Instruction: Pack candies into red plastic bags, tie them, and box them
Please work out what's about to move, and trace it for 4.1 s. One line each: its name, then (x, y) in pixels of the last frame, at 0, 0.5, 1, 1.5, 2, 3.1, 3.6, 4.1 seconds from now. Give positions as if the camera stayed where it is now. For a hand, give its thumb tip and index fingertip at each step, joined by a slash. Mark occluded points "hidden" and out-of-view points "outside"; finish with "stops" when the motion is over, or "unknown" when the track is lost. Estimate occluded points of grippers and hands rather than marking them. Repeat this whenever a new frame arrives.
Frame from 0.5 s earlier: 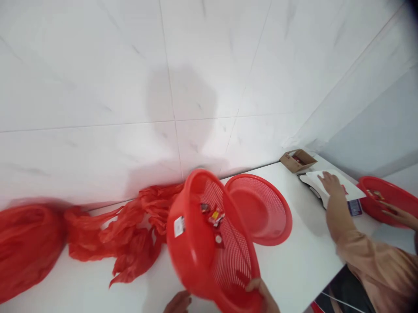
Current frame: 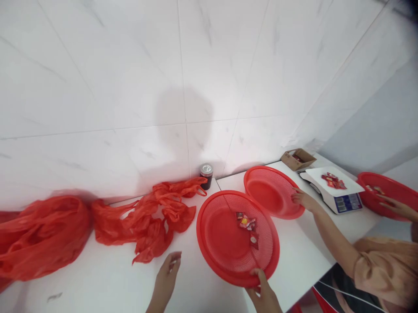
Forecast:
red plastic bag: hidden (185, 192) (190, 236) outside (171, 306) (171, 310) (174, 307) (179, 305)
handful of red wrapped candies: (253, 240) (248, 244) (245, 250) stops
left hand: (180, 258)/(180, 256) (194, 195)/(200, 191) (181, 251)/(175, 245) outside outside outside/(142, 311) outside/(127, 299) outside/(157, 305)
right hand: (250, 283)/(251, 276) (307, 166)/(293, 168) (205, 223)/(202, 223) outside (174, 301)/(175, 307) (183, 273)/(183, 266) (208, 235)/(208, 226) unknown

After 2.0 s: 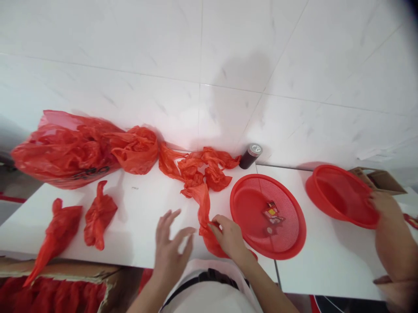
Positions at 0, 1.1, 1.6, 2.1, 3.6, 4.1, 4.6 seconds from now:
red plastic bag: (209, 226) (208, 229) (210, 228) (211, 230) (208, 217) stops
handful of yellow and red candies: (272, 212) (272, 212) (272, 212) hidden (204, 220) stops
handful of red wrapped candies: (270, 230) (270, 230) (270, 230) (270, 230) (270, 230) (270, 230) (254, 229)
left hand: (185, 236)/(190, 231) (187, 223)/(189, 219) (188, 217)/(182, 207) (195, 230)/(195, 223) (199, 229)/(193, 215) (191, 224)/(192, 219) (197, 220)/(189, 209)
right hand: (214, 224)/(213, 228) (225, 212)/(224, 208) (246, 199)/(247, 193) unknown

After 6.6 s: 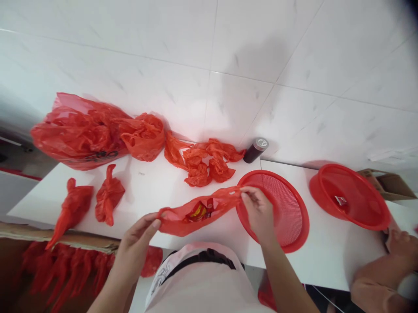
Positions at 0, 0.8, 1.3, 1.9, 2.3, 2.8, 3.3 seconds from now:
red plastic bag: (198, 214) (204, 226) (195, 224) (195, 227) (197, 236) (202, 220) (194, 243)
left hand: (162, 220)/(165, 214) (207, 252)/(211, 236) (196, 216)/(201, 226) (195, 236)/(204, 240) (192, 225)/(201, 222) (174, 246)/(175, 269) (186, 229)/(193, 223)
right hand: (241, 193)/(237, 190) (204, 257)/(194, 254) (220, 242)/(213, 244) (207, 229)/(198, 222) (203, 222)/(202, 233) (238, 200)/(238, 208) (203, 239)/(211, 235)

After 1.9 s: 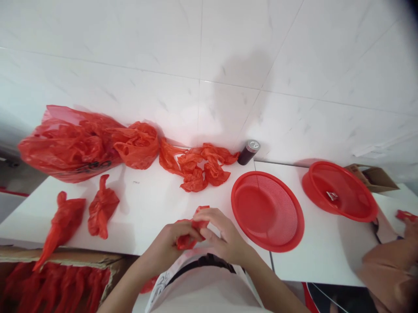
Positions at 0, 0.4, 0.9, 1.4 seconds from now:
red plastic bag: (191, 232) (193, 241) (199, 224) (192, 249)
left hand: (192, 241)/(201, 244) (189, 230)/(197, 226) (171, 253)/(172, 277) (183, 235)/(190, 229)
right hand: (203, 233)/(194, 226) (199, 227)/(199, 238) (233, 203)/(234, 211) (201, 244)/(208, 239)

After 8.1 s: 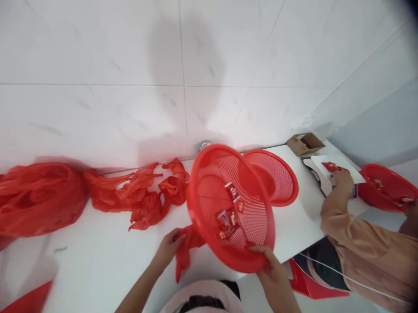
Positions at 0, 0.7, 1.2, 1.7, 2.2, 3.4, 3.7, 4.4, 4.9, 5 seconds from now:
red plastic bag: (186, 245) (162, 253) (165, 259) (168, 273) (151, 277) (157, 266) (156, 275) (140, 269) (144, 265) (145, 264)
red plastic basket: (231, 207) (231, 217) stops
handful of red and white candies: (233, 192) (235, 214) (235, 214) (235, 214) (235, 214) (235, 214) (220, 225) (168, 261) (141, 268) (143, 266)
left hand: (189, 235)/(189, 235) (141, 274)/(152, 262) (112, 290)/(114, 285) (132, 291)/(138, 275) (87, 312)/outside (120, 301)/(133, 265) (114, 312)/(135, 272) (104, 299)/(103, 271) (108, 291)/(109, 266) (104, 293)/(105, 268)
right hand: (255, 260)/(252, 249) (191, 278)/(193, 253) (188, 242)/(191, 237) (180, 259)/(181, 251) (202, 251)/(193, 232) (232, 216)/(234, 212) unknown

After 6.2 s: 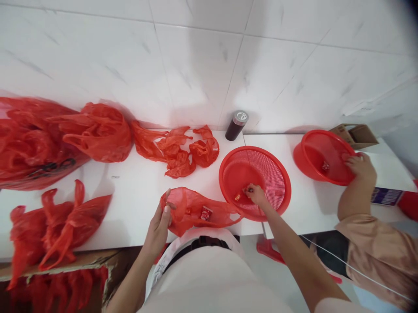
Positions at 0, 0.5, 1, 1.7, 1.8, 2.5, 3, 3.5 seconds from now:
red plastic bag: (196, 211) (190, 215) (191, 215) (185, 217) (184, 217) (184, 229) (183, 224) (180, 239)
handful of red and white candies: (205, 214) (202, 215) (199, 217) (197, 219) (197, 219) (199, 228) hidden hidden
handful of red wrapped candies: (248, 190) (195, 212) (185, 216) (183, 218) (183, 219) (175, 230) hidden hidden
small orange wrapped candy: (238, 197) (238, 197) (238, 197) (190, 213) hidden hidden hidden hidden
left hand: (168, 207)/(169, 193) (168, 211)/(168, 196) (163, 215)/(167, 205) (159, 221)/(159, 220) (158, 223)/(157, 226) (121, 244)/(124, 250) (165, 242)/(159, 210) (176, 222)/(181, 241)
right hand: (246, 191)/(246, 192) (197, 215)/(193, 208) (231, 187)/(230, 182) (208, 210)/(209, 198) (209, 218)/(209, 204) (231, 210)/(236, 208) (212, 227)/(213, 226) (189, 233)/(183, 230)

